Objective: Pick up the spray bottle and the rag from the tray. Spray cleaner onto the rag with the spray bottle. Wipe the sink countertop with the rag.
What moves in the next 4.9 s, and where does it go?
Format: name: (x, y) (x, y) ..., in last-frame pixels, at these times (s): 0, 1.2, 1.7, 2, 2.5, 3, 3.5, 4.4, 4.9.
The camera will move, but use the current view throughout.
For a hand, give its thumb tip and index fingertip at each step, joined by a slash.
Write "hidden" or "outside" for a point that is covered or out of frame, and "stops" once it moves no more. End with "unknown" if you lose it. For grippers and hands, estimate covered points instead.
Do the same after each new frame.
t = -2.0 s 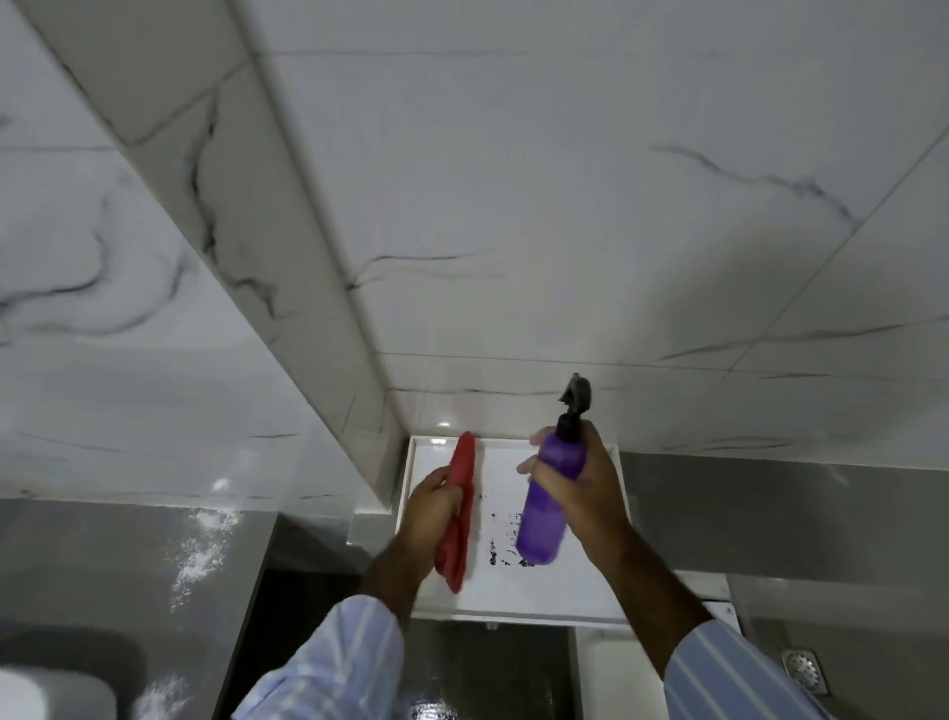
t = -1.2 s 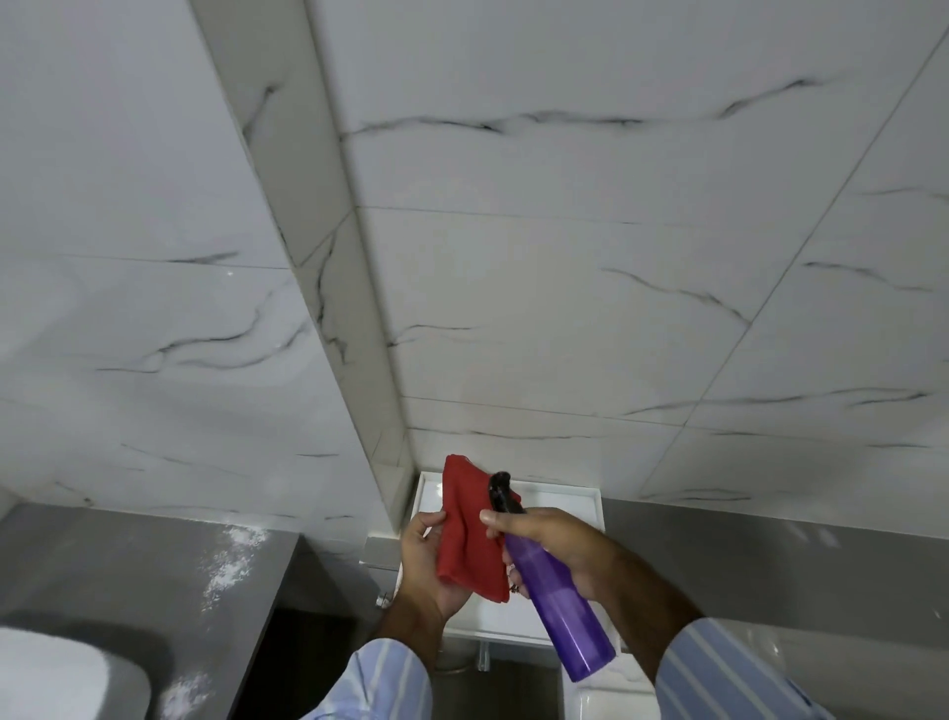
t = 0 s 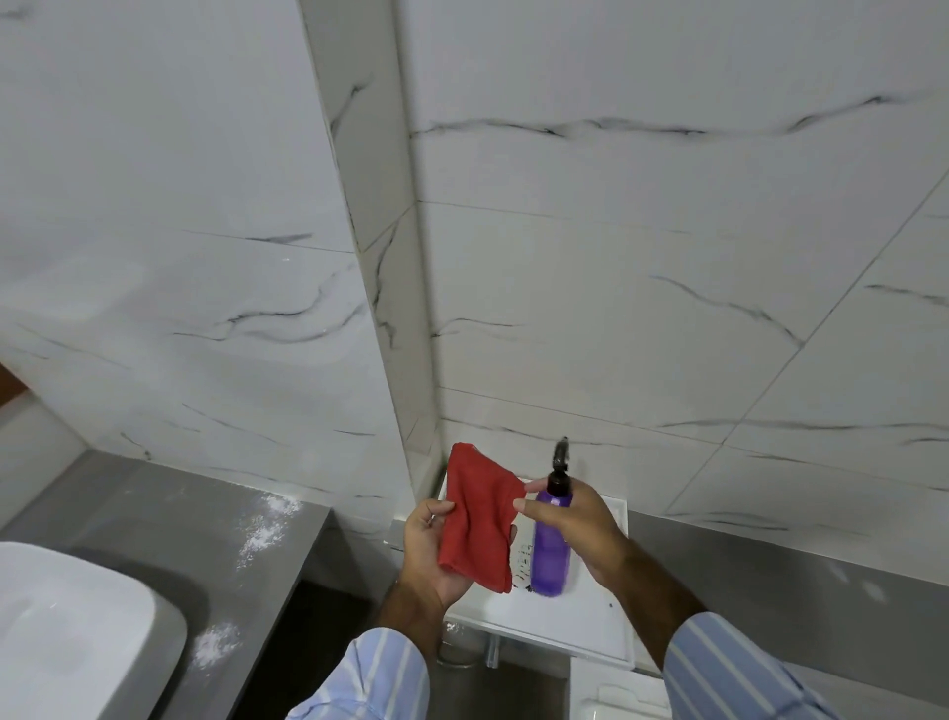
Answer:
red rag: (479, 517) (403, 577) (196, 527) (152, 492) (146, 549) (119, 521) (200, 522) (223, 528) (282, 536)
left hand: (463, 507)/(495, 493) (381, 575)/(427, 556) (144, 549)/(140, 539) (107, 500)/(113, 495) (52, 521)/(57, 511) (21, 532)/outside (21, 531)/outside (28, 539)/outside (31, 541)/outside
right hand: (514, 503)/(528, 489) (466, 538)/(436, 556) (229, 511)/(237, 488) (186, 498)/(175, 491) (178, 573)/(168, 565) (83, 560)/(74, 532) (162, 544)/(167, 515) (183, 538)/(195, 504) (246, 548)/(254, 514)

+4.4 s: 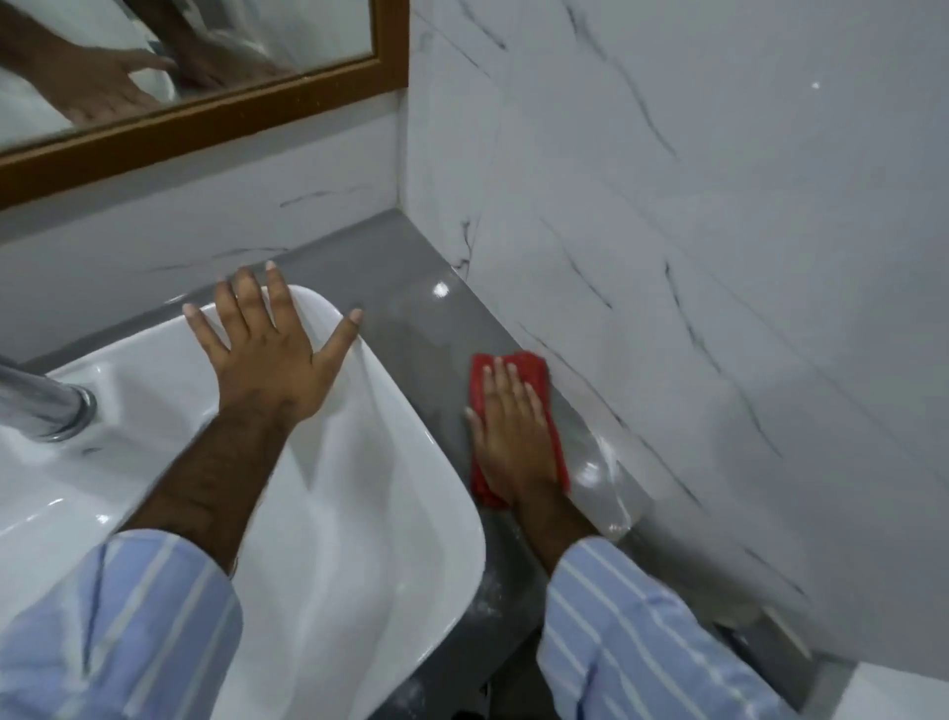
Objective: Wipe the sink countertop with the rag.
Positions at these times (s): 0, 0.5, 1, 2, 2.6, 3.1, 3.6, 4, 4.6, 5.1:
red rag: (516, 428) (587, 498) (613, 505) (587, 488) (495, 594) (431, 677) outside outside outside outside
left hand: (352, 316)/(260, 272) (351, 318)/(255, 275) (349, 315)/(258, 270) outside/(166, 682) outside outside outside outside unknown
right hand: (472, 409)/(495, 369) (536, 478)/(557, 436) (575, 498)/(592, 459) (548, 465)/(562, 420) (448, 607)/(481, 544) (386, 710)/(414, 633) outside/(350, 695) outside/(346, 709) outside outside

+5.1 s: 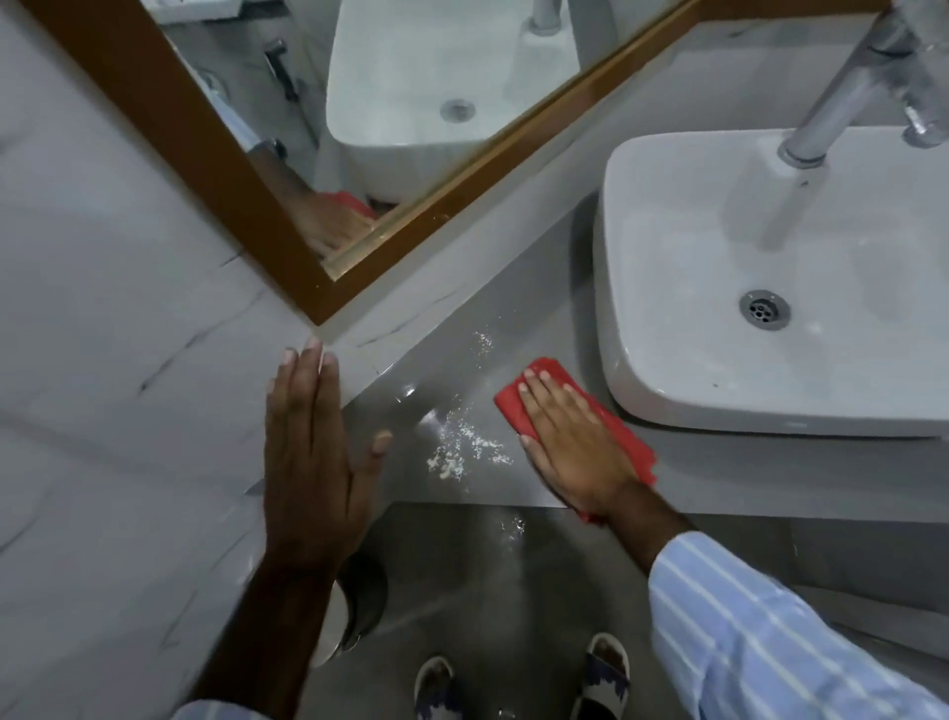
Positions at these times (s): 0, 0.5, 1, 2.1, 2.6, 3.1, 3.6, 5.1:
red rag: (574, 438) (576, 385) (578, 397) (558, 469) (544, 463) (574, 471) (427, 463) (479, 490)
left hand: (376, 418)/(323, 358) (251, 357)/(126, 301) (249, 351)/(119, 296) (251, 355)/(121, 298) (256, 364)/(138, 305) (234, 366)/(128, 310) (241, 360)/(123, 304) (428, 493)/(391, 502)
right hand: (528, 432)/(530, 384) (539, 360)/(568, 326) (544, 373)/(573, 337) (516, 473)/(520, 420) (507, 470)/(531, 431) (535, 480)/(547, 433) (379, 470)/(384, 425) (529, 530)/(532, 532)

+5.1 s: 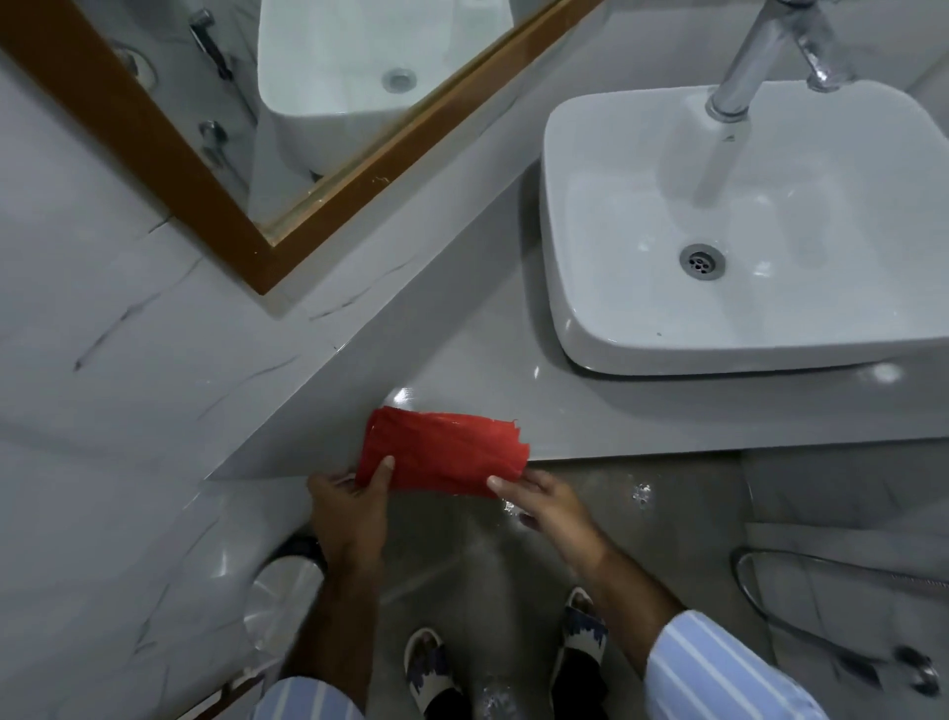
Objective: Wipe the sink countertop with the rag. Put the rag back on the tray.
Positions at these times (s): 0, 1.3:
red rag: (442, 451) outside
left hand: (393, 459)/(357, 472) outside
right hand: (491, 482)/(495, 485) outside

